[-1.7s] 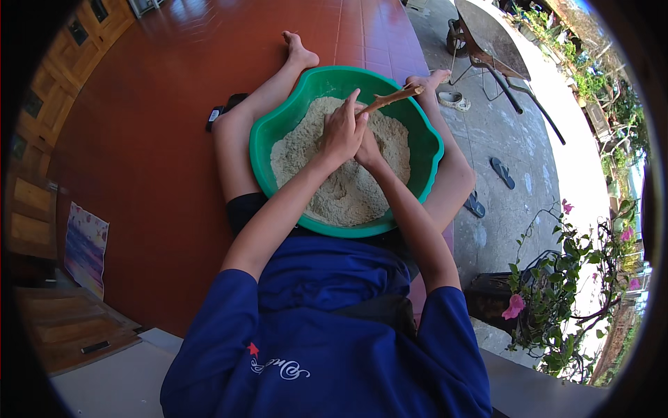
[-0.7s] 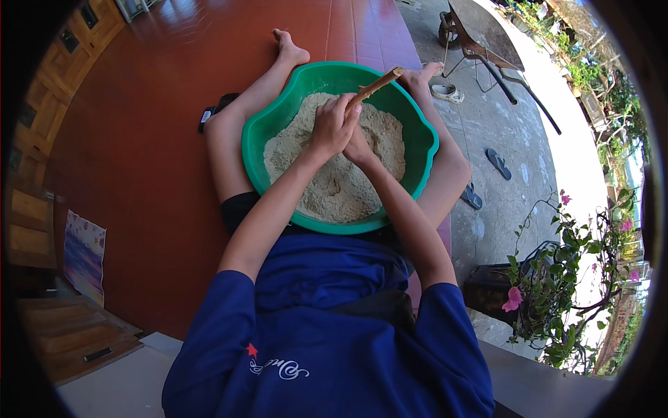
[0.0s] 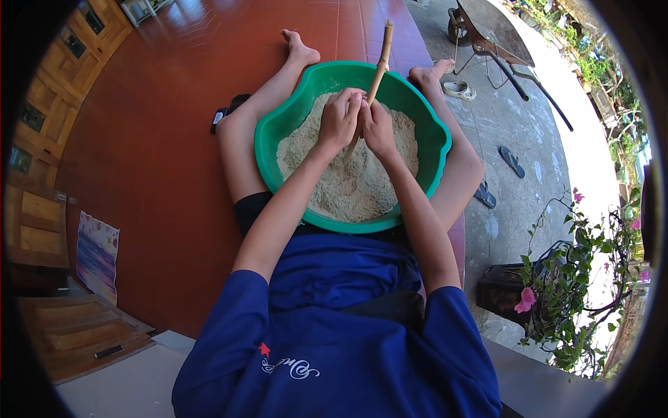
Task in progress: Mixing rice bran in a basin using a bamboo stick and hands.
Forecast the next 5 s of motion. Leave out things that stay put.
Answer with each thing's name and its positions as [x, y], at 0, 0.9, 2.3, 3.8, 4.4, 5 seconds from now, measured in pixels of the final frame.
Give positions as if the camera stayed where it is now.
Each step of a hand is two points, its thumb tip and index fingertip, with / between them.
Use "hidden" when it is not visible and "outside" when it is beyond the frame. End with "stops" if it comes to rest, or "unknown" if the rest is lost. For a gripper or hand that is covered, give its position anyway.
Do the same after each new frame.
bamboo stick: [371, 96] [372, 99] [384, 101] [404, 98] [391, 100] [387, 101]
left hand: [358, 92]/[362, 96] [343, 82]/[352, 82] [336, 79]/[350, 84] [334, 80]/[349, 84] [328, 78]/[344, 82] [308, 77]/[324, 79]
right hand: [364, 101]/[360, 111] [360, 105]/[357, 113] [373, 101]/[373, 110] [394, 95]/[394, 103] [378, 101]/[377, 107] [376, 100]/[372, 107]

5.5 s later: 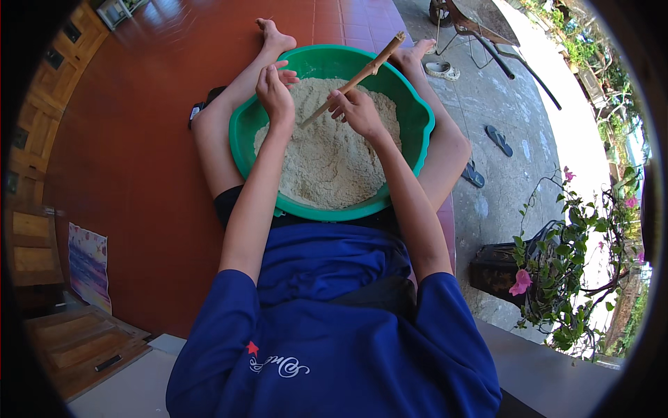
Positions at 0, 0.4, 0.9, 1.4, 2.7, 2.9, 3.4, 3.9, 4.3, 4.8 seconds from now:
bamboo stick: [348, 87] [347, 102] [340, 107] [334, 106] [316, 106] [313, 111] [308, 118] [312, 123] [320, 117] [320, 110]
left hand: [270, 66]/[286, 62] [246, 71]/[260, 64] [262, 67]/[274, 64] [237, 80]/[247, 73] [319, 82]/[331, 85] [310, 77]/[319, 82] [282, 67]/[297, 67] [256, 77]/[274, 75] [253, 80]/[275, 79] [248, 84]/[273, 82]
right hand: [333, 94]/[329, 98] [329, 103]/[325, 104] [323, 104]/[313, 111] [317, 106]/[304, 114] [301, 119]/[302, 122] [303, 123]/[304, 127] [304, 133]/[312, 140] [313, 137]/[325, 141] [325, 129]/[332, 130] [326, 121]/[331, 118]

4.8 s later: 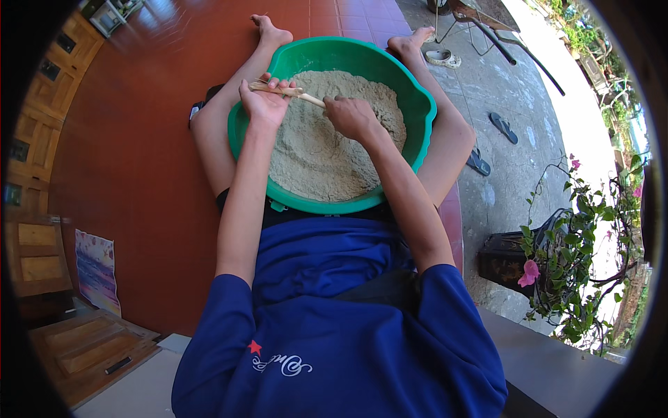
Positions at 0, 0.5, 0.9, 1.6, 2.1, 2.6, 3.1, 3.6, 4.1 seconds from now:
bamboo stick: [318, 102] [320, 96] [319, 98] [332, 122] [331, 128] [334, 123] [340, 116] [325, 98] [323, 116]
left hand: [243, 81]/[269, 77] [246, 65]/[275, 78] [264, 69]/[297, 86] [373, 166]/[360, 149] [377, 163]/[362, 152] [381, 155]/[364, 146] [380, 152]/[363, 138] [262, 74]/[305, 84] [248, 66]/[289, 76]
right hand: [325, 114]/[330, 110] [325, 104]/[329, 98] [326, 105]/[327, 97] [313, 122]/[308, 116] [305, 127]/[301, 117] [306, 118]/[309, 108] [324, 107]/[326, 103] [331, 105]/[339, 102] [328, 127]/[337, 125]

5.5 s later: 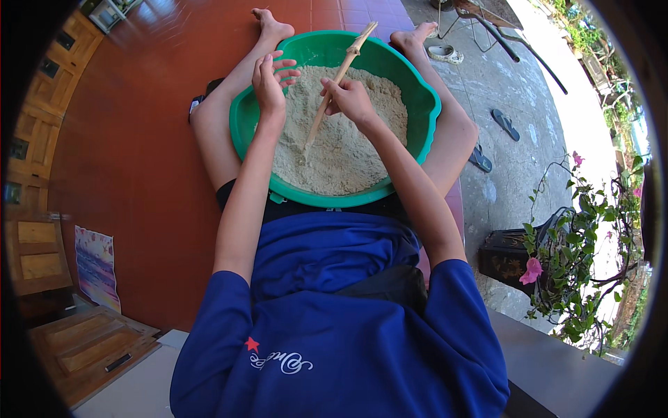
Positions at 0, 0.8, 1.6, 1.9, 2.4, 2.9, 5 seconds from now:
bamboo stick: [332, 90] [337, 89] [325, 109] [327, 105] [332, 96] [328, 104] [328, 99]
left hand: [269, 55]/[284, 53] [251, 60]/[272, 55] [261, 59]/[283, 57] [264, 59]/[285, 57] stops
right hand: [322, 80]/[323, 96] [330, 87]/[324, 95] [320, 103]/[319, 114] [322, 99]/[322, 109] [319, 100]/[318, 104] [321, 100]/[318, 112] [324, 94]/[320, 106]

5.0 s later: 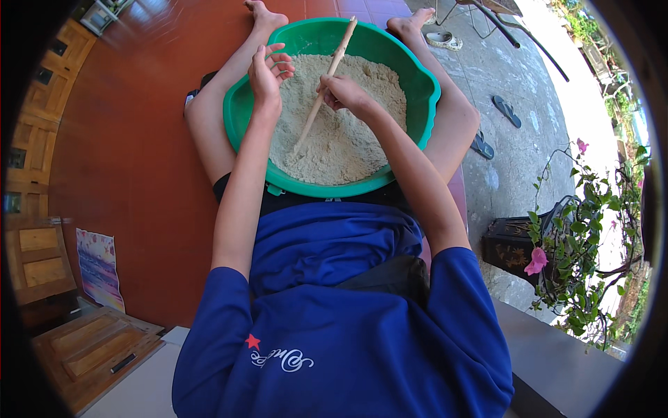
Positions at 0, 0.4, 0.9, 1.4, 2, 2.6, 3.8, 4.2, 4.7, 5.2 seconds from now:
bamboo stick: [325, 87] [322, 93] [317, 91] [322, 89] [316, 91] [318, 91] [329, 69] [334, 65] [337, 65] [309, 73]
left hand: [259, 48]/[282, 48] [259, 48]/[282, 48] [265, 49]/[284, 49] [294, 50]/[303, 54] [301, 53]/[300, 48] [286, 52]/[277, 55] [322, 60]/[319, 56] [333, 65]/[319, 44] [338, 71]/[335, 56] [320, 59]/[320, 52]
right hand: [319, 83]/[316, 94] [314, 89]/[316, 102] [314, 85]/[310, 96] [311, 91]/[315, 103] [306, 98]/[310, 105] [315, 100]/[322, 102] [334, 71]/[335, 65] [331, 69]/[340, 68] [329, 72]/[324, 72] [306, 93]/[298, 97]

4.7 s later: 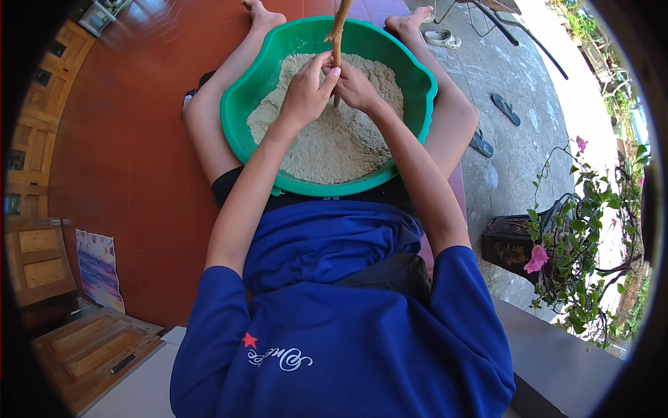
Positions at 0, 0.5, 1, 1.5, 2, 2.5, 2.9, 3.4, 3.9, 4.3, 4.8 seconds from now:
bamboo stick: [337, 63] [308, 70] [302, 64] [312, 57] [314, 59] [304, 68] [340, 49] [356, 53] [339, 57] [327, 59] [313, 58]
left hand: [338, 69]/[335, 54] [320, 57]/[319, 50] [307, 47]/[308, 49] [317, 52]/[323, 45] [317, 48]/[325, 53] [297, 44]/[312, 50] [320, 51]/[331, 47] [323, 53]/[328, 47] [331, 63]/[332, 53] [325, 63]/[328, 57] [312, 55]/[321, 59]
right hand: [329, 70]/[324, 70] [305, 91]/[298, 95] [306, 85]/[306, 76] [317, 72]/[317, 58] [320, 73]/[323, 70] [307, 80]/[310, 83] [333, 54]/[339, 49] [344, 60]/[346, 61] [327, 68]/[322, 68] [318, 75]/[312, 77] [310, 83]/[305, 86]

